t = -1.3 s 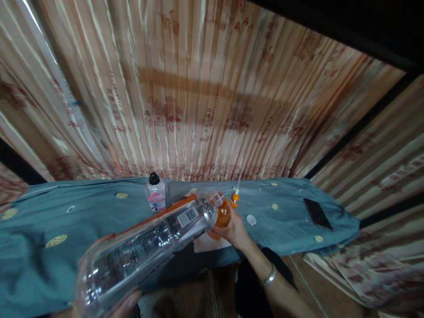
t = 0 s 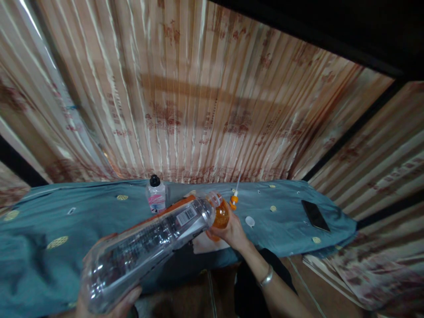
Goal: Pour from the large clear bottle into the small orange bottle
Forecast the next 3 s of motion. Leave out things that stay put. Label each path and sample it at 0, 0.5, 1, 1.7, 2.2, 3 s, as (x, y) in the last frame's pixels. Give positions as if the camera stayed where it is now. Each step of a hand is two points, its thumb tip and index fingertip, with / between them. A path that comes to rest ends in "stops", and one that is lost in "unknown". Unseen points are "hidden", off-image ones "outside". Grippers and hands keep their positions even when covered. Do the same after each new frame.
left hand: (139, 275)/(112, 241) (136, 273)/(114, 239) (135, 272)/(113, 237) (134, 266)/(116, 238) (134, 270)/(113, 236) (139, 272)/(117, 237)

